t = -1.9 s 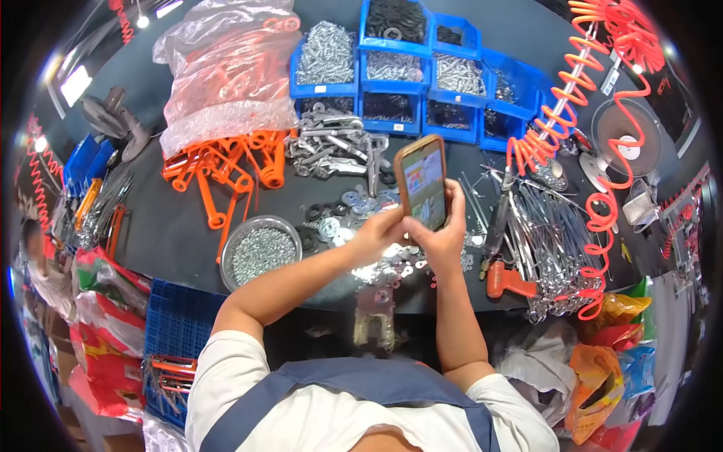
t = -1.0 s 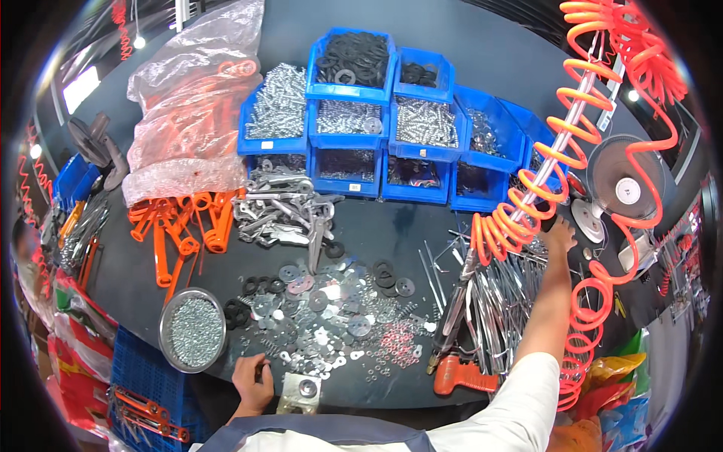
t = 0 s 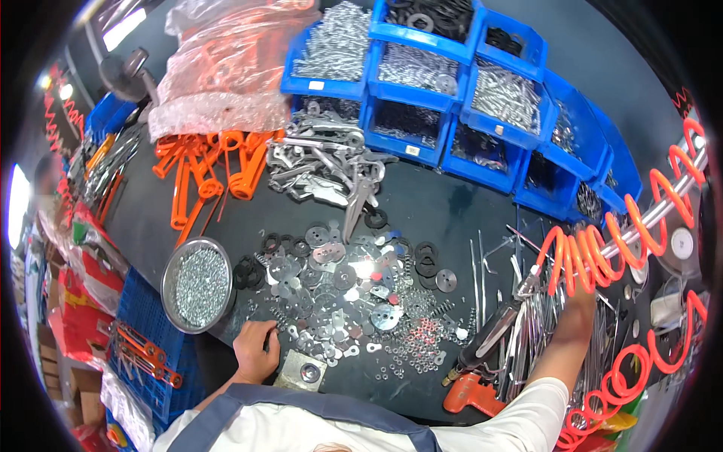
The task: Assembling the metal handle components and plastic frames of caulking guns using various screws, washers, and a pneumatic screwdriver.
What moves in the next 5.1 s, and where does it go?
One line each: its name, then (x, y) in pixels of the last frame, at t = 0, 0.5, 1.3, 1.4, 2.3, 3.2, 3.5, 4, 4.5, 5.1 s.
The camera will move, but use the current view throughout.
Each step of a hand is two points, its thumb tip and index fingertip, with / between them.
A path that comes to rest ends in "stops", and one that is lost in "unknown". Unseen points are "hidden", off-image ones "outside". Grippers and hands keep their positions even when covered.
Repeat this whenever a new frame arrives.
metal caulking gun handle: (359, 198) (359, 198) (359, 198) (359, 198) (359, 198) (353, 195) (359, 188) (245, 364) (183, 373) (178, 389)
left hand: (273, 333)/(275, 326) (268, 332)/(268, 324) (283, 330)/(282, 319) (283, 330)/(283, 319) (275, 334)/(277, 324) (347, 203)/(340, 195) (364, 187)/(357, 190) (260, 357)/(274, 329) (193, 355)/(205, 317) (198, 377)/(201, 341)
right hand: (535, 192)/(543, 195) (588, 221)/(590, 234) (393, 345)/(400, 347) (393, 353)/(407, 342) (369, 368)/(406, 336) (415, 365)/(422, 359) (414, 363)/(420, 356) (264, 384)/(278, 362) (227, 411)/(234, 405) (465, 308)/(467, 311)

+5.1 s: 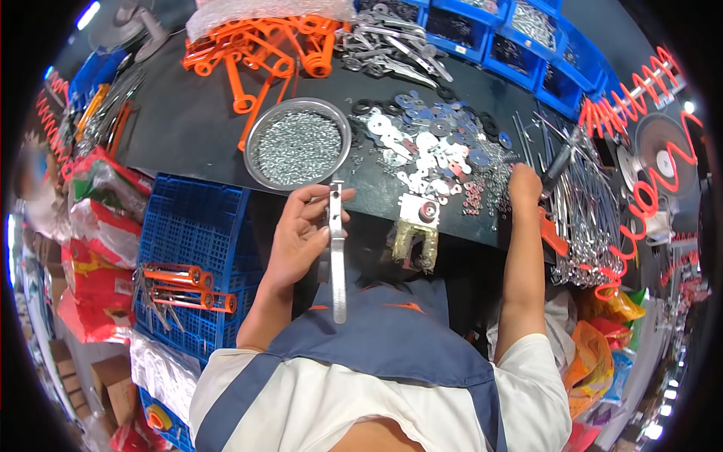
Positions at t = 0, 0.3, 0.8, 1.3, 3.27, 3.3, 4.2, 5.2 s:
metal caulking gun handle: (337, 232) (382, 234) (385, 235) (348, 230) (361, 251) (361, 254) (366, 243) (406, 261)
small metal spring: hidden (467, 181) (401, 211) (371, 217) (374, 212) (374, 214) (379, 212) hidden
small metal drive plate: hidden hidden hidden hidden (450, 162) (448, 162) (432, 188) (410, 226)
left hand: (333, 230)/(329, 188) (381, 223)/(379, 191) (394, 224)/(390, 202) (365, 221)/(360, 208) (366, 218)/(366, 211) (368, 217)/(368, 210) (374, 216)/(373, 209) (413, 255)/(407, 214)
right hand: (517, 169)/(517, 173) (475, 185)/(475, 178) (406, 223)/(413, 215) (384, 243)/(380, 226) (450, 170)/(448, 164) (450, 169)/(449, 164) (442, 198)/(445, 188) (408, 252)/(415, 238)

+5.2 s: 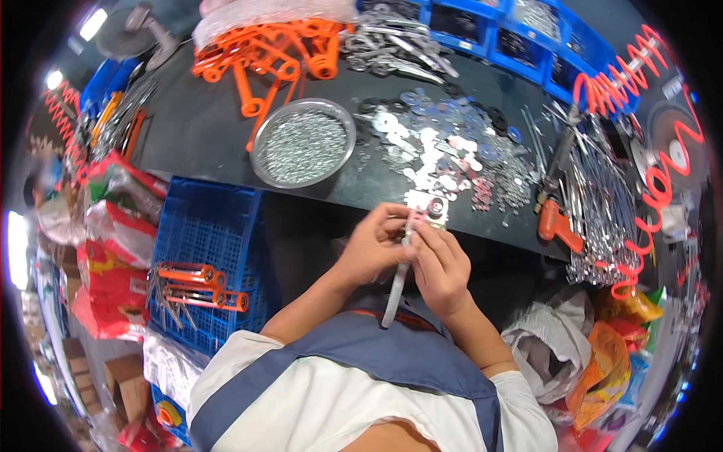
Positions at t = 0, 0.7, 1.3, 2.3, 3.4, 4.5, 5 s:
metal caulking gun handle: (404, 254) (379, 237) (370, 223) (357, 218) (379, 252) (395, 251) (400, 262)
steel push rod: hidden (571, 266) (465, 245) (385, 236) (416, 292) (425, 290) (425, 296)
small metal locking plate: hidden hidden hidden hidden (449, 181) (436, 242) hidden
left hand: (416, 250)/(411, 209) (372, 236)/(383, 199) (384, 217)/(371, 178) (349, 256)/(365, 240) (403, 269)/(416, 246) (411, 263)/(414, 254) (415, 273)/(419, 269)
right hand: (412, 247)/(418, 233) (567, 279)/(569, 285) (461, 295)/(467, 273) (370, 235)/(377, 229) (447, 185)/(450, 179) (427, 256)/(421, 240) (494, 185)/(493, 179)

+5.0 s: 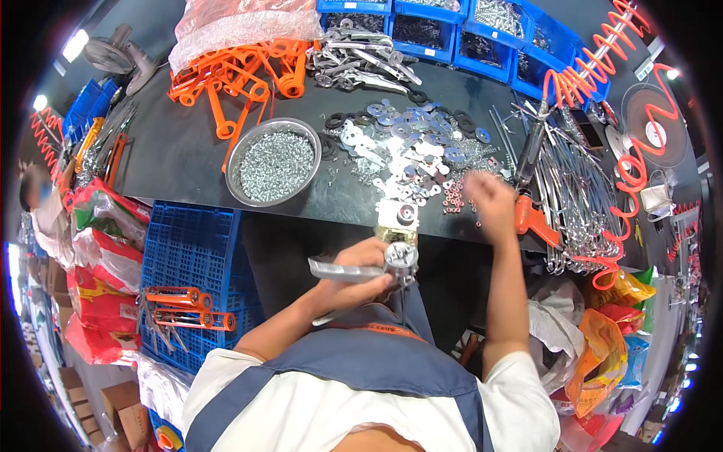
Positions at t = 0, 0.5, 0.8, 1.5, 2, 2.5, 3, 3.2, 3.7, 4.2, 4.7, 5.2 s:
metal caulking gun handle: (375, 269) (349, 271) (362, 267) (368, 265) (366, 273) (358, 278) (390, 276) (390, 277) (393, 267) (394, 270) (392, 269) (388, 270)
steel push rod: (402, 301) (386, 300) (394, 298) (400, 299) (395, 297) (403, 296) hidden hidden hidden hidden hidden hidden
small silver washer plate: hidden (476, 158) (476, 159) (406, 214) hidden hidden hidden hidden hidden hidden hidden hidden
black ring washer: hidden hidden hidden hidden hidden hidden (469, 129) (464, 120) (425, 215) (403, 245) stops
left hand: (391, 279)/(394, 275) (369, 277)/(373, 277) (383, 274)/(389, 272) (392, 270)/(387, 271) (390, 273)/(405, 238) (372, 277)/(395, 251) (413, 276)/(405, 247) (414, 275)/(406, 246) (377, 268)/(388, 236) (387, 265)/(396, 255) (389, 261)/(391, 254) (386, 252)/(380, 247)
right hand: (468, 188)/(467, 183) (474, 162)/(477, 156) (475, 161)/(473, 160) (407, 226)/(406, 202) (448, 236)/(435, 222) (423, 252)/(425, 238) (473, 133)/(474, 126) (467, 125)/(467, 120) (440, 216)/(432, 214) (419, 251)/(415, 240) (414, 264)/(412, 246) (456, 157)/(459, 151)

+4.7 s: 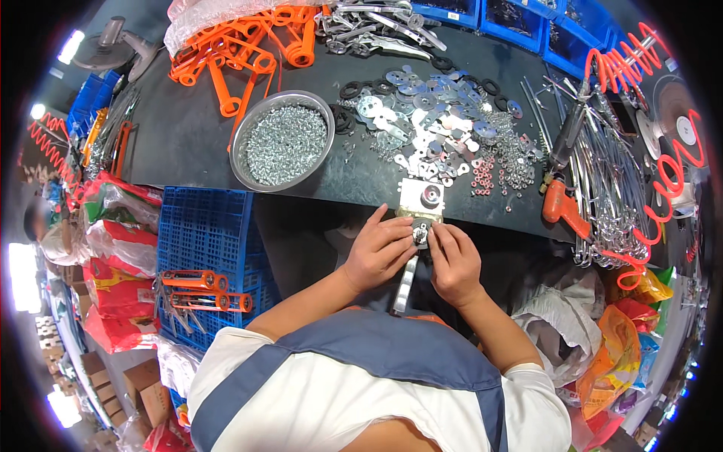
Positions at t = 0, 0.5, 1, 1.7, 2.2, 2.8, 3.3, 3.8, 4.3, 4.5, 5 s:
round metal disc: hidden (483, 132) (503, 165) (499, 193) (446, 240) (425, 241) (422, 236) stops
orange caulking gun frame: (221, 87) (221, 87) (223, 85) (341, 143) (433, 183) (445, 182) (434, 173) (421, 160) stops
orange pneumatic screwdriver: (560, 206) (560, 206) (560, 206) (560, 206) (560, 206) (560, 206) (560, 206) (556, 195) (605, 220) (569, 242) (531, 292)
small silver screws: hidden hidden hidden hidden hidden hidden hidden hidden (272, 139) (271, 135) (412, 258)
left hand: (410, 246)/(411, 240) (406, 239)/(400, 234) (232, 88)/(234, 96) (380, 256)/(383, 171) (413, 253)/(428, 207) (414, 252)/(417, 233) (411, 258)/(421, 230) (308, 142)/(304, 129) (274, 121)/(275, 122) (276, 114)/(278, 115) (392, 251)/(397, 249)
right hand: (436, 250)/(434, 231) (483, 132)/(486, 124) (513, 170)/(506, 165) (504, 191)/(507, 182) (454, 248)/(461, 247) (440, 261)/(435, 251) (464, 242)/(455, 227) (563, 205)/(567, 192) (590, 230)/(584, 213) (549, 263)/(544, 238) (509, 330)/(495, 280)

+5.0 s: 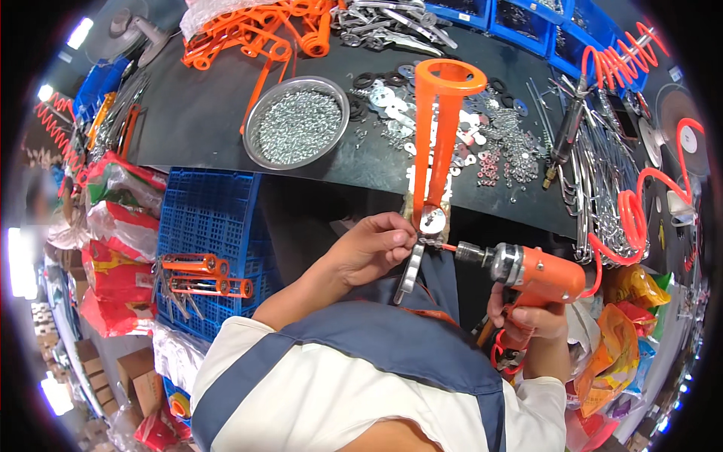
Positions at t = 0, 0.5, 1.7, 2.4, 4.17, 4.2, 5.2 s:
orange caulking gun frame: (438, 141) (438, 141) (468, 186) (460, 168) (467, 168) stops
orange pneumatic screwdriver: (538, 275) (513, 287) (487, 220) (477, 201) (493, 277) (490, 278) (481, 287)
small silver screws: (421, 241) (417, 243) hidden hidden (385, 246) stops
left hand: (402, 233)/(407, 231) (403, 235)/(405, 239) (424, 245)/(435, 234) (425, 239)/(430, 233) (366, 217)/(389, 228) (364, 217)/(387, 227) (375, 219)/(381, 251)
right hand: (516, 314)/(502, 265) (486, 314)/(476, 284) (496, 240)/(481, 223) (489, 233)/(471, 211) (469, 311)/(461, 283) (466, 310)/(459, 282) (454, 310)/(449, 286)

